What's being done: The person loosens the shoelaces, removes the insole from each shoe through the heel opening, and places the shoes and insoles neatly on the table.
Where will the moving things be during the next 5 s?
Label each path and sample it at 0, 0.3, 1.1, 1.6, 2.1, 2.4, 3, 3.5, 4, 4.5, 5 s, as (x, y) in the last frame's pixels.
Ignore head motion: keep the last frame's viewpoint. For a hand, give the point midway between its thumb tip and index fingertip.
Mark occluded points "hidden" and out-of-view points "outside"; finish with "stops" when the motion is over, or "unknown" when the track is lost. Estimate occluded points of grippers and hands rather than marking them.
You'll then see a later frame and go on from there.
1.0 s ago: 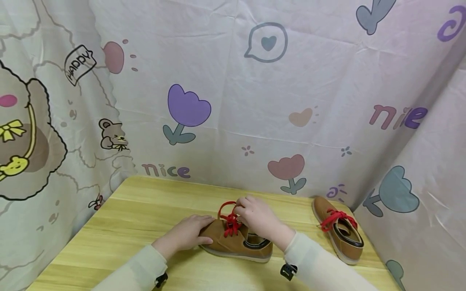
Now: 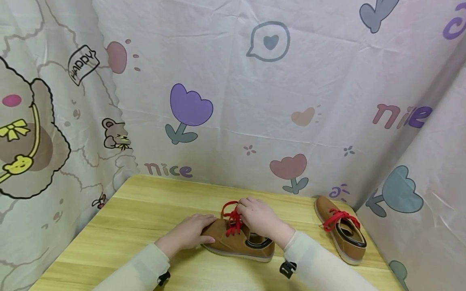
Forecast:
red shoelace: (233, 218) (234, 217) (236, 215) (236, 215) (238, 214) (240, 213) (252, 209) (242, 222) stops
right hand: (234, 217) (236, 213) (241, 210) (240, 207) (243, 198) (250, 189) (284, 175) (283, 188) (267, 205) (265, 218) (261, 225)

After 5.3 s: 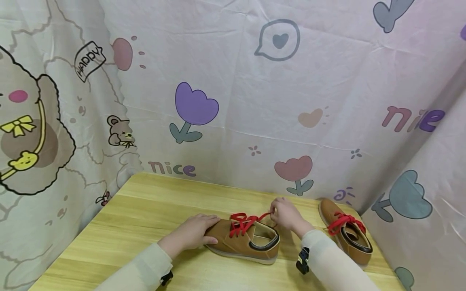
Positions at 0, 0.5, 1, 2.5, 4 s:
red shoelace: (248, 221) (253, 213) (254, 214) (257, 216) (249, 220)
right hand: (269, 217) (286, 189) (288, 185) (289, 182) (275, 202)

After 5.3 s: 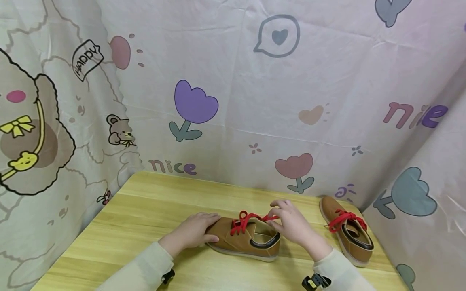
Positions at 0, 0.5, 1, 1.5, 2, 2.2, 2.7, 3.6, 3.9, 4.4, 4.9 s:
left hand: (215, 231) (214, 230) (215, 226) (217, 219) (214, 220) (214, 223) (218, 221) (225, 212) (231, 221) (232, 224) (229, 220)
right hand: (265, 224) (264, 229) (265, 231) (266, 235) (260, 228) (258, 228) (257, 231) (253, 232) (251, 231) stops

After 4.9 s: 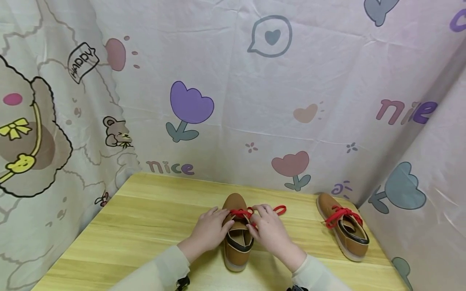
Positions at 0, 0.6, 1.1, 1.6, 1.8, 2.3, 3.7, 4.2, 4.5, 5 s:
left hand: (227, 218) (224, 224) (217, 226) (219, 226) (223, 224) (224, 219) (222, 221) (217, 214) (218, 203) (224, 204)

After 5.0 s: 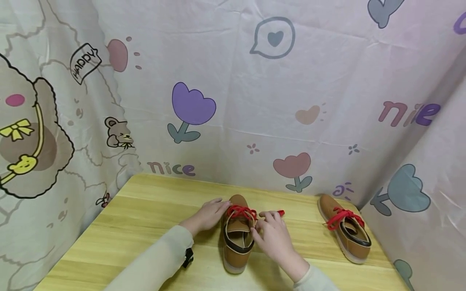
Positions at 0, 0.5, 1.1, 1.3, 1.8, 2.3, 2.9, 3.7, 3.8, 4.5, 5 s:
left hand: (225, 205) (225, 214) (224, 211) (225, 204) (225, 208) (218, 213) (212, 222) (216, 210) (215, 211) (210, 219) (210, 219)
right hand: (250, 234) (258, 229) (259, 228) (261, 230) (263, 236) (264, 227) (263, 222) (271, 229) (271, 229) (269, 224) (264, 220)

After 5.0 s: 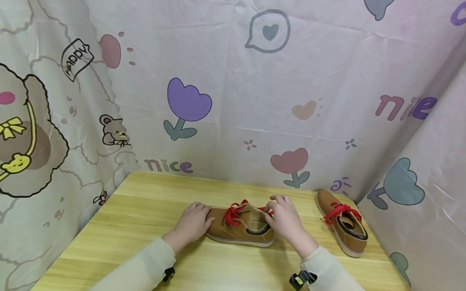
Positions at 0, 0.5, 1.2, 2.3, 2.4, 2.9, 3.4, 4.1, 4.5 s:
tan insole: hidden hidden (254, 219) (254, 218) (254, 217) (254, 217) (260, 215) (266, 220) (264, 221)
right hand: (262, 216) (249, 222) (248, 226) (254, 213) (254, 212) (250, 216) (260, 211) (269, 216) (265, 215)

